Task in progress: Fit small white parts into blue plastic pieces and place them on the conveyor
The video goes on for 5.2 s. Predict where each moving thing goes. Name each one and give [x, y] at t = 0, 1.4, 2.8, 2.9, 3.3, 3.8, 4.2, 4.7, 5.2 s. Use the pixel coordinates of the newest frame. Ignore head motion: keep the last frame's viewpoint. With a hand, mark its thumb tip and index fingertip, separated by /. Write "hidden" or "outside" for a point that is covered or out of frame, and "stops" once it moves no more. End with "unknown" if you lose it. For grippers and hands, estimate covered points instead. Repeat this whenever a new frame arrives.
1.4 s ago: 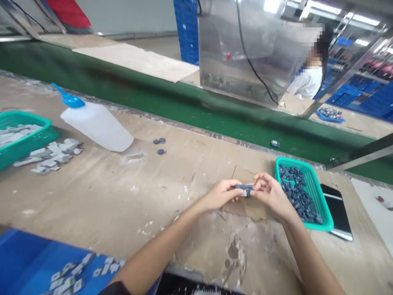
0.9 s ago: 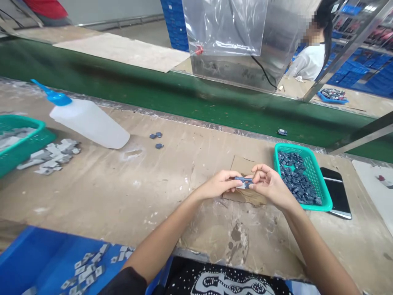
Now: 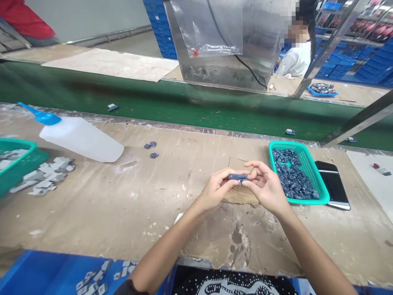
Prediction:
blue and white plastic piece: [238, 178] [250, 125] stops
blue and white plastic piece: [112, 107] [112, 107] [112, 107] [112, 107] [168, 114] [196, 124] [227, 164] [221, 168] [221, 172]
small dark blue plastic cap: hidden hidden hidden hidden hidden hidden hidden [255, 177] [245, 179]
right hand: [243, 181]/[246, 167] [295, 175]/[296, 167] [287, 173]/[282, 165] [285, 171]/[281, 165] [281, 171]/[281, 168] [282, 162]/[282, 165] [283, 164]/[287, 163] [259, 176]/[255, 176] [251, 180]/[247, 184]

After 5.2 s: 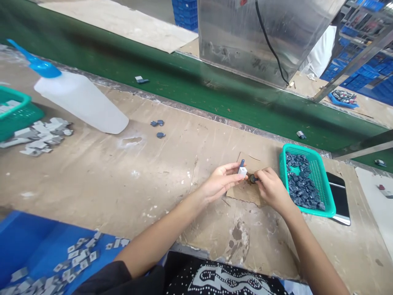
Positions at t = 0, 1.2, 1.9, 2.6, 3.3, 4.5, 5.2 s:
blue and white plastic piece: [243, 170] [249, 179] [256, 199] [275, 133] stops
blue and white plastic piece: [141, 80] [141, 80] [141, 80] [141, 80] [208, 99] [237, 179] [247, 186]
small dark blue plastic cap: [254, 178] [254, 179] [263, 197] hidden hidden hidden hidden
left hand: [244, 177]/[244, 165] [247, 184]/[255, 172] [257, 202]/[269, 191] [219, 108]/[218, 96] [206, 105]/[211, 101] [237, 182]/[239, 170] [243, 191]/[244, 179]
right hand: [260, 181]/[255, 183] [258, 183]/[269, 188] [265, 198]/[262, 187] [304, 179]/[299, 172] [311, 177]/[308, 173] [253, 179]/[266, 177] [252, 185]/[260, 185]

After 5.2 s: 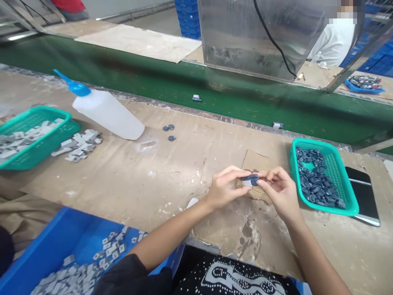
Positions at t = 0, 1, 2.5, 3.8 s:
blue and white plastic piece: [249, 180] [267, 117] stops
blue and white plastic piece: [196, 98] hidden [251, 165] [262, 185]
small dark blue plastic cap: hidden hidden [269, 173] [264, 189]
left hand: [250, 187]/[250, 175] [225, 110]/[225, 101] [254, 179]/[254, 167] [259, 190]/[265, 182]
right hand: [257, 181]/[266, 180] [305, 173]/[296, 170] [271, 173]/[282, 173] [270, 188]/[263, 175]

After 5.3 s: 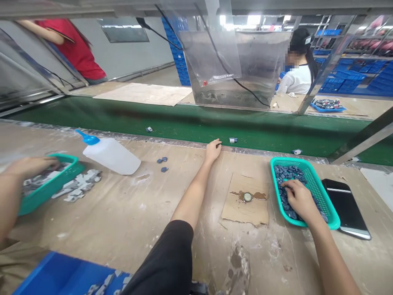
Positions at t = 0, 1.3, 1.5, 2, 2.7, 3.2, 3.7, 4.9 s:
blue and white plastic piece: [149, 129] [149, 129] [149, 129] [149, 129] [149, 129] [149, 129] [201, 132] [213, 196]
left hand: [220, 145]/[222, 143] [219, 146]/[223, 146] [219, 146]/[222, 145] [219, 146]/[222, 146] [219, 146]/[222, 146] [209, 138]/[211, 138] [206, 137]/[205, 133] [236, 200]/[237, 192]
right hand: [288, 187]/[281, 187] [286, 191]/[280, 189] [285, 191]/[280, 190] [285, 190]/[280, 190] [285, 190]/[280, 187] [288, 185]/[285, 183] [290, 182]/[286, 180] [245, 201]/[242, 207]

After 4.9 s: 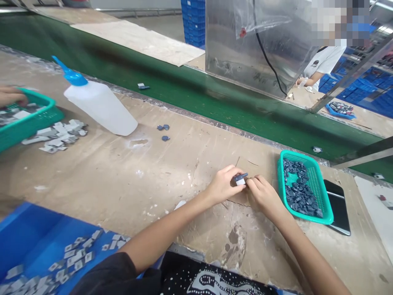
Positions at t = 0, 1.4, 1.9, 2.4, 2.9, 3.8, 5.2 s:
blue and white plastic piece: [241, 179] [260, 202] [250, 142] [327, 147] stops
blue and white plastic piece: [142, 86] [142, 86] [142, 86] [142, 86] [202, 104] [251, 171] [262, 203]
small dark blue plastic cap: hidden hidden hidden hidden hidden [251, 183] [263, 204]
left hand: [242, 185]/[245, 178] [254, 203]/[265, 195] [237, 145]/[242, 140] [216, 114]/[218, 102] [217, 105]/[218, 99] [246, 178]/[248, 168] [253, 204]/[264, 197]
right hand: [250, 187]/[247, 192] [266, 206]/[262, 185] [296, 185]/[292, 179] [291, 183]/[286, 180] [298, 177]/[295, 174] [258, 185]/[255, 187] [268, 206]/[260, 186]

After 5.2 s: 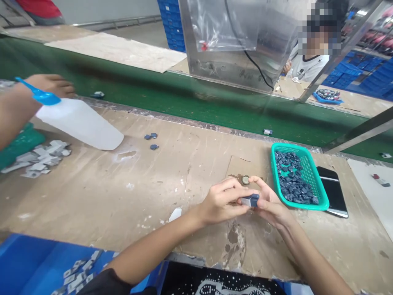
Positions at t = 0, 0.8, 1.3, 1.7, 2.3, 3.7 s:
blue and white plastic piece: [251, 200] [232, 113] [244, 119] stops
left hand: [246, 201]/[254, 193] [216, 122]/[221, 115] [213, 122]/[216, 119] [221, 125]/[221, 127] stops
right hand: [258, 201]/[252, 182] [287, 174]/[284, 169] [287, 173]/[283, 169] [287, 173]/[282, 169] [285, 174]/[283, 168] [287, 173]/[287, 172]

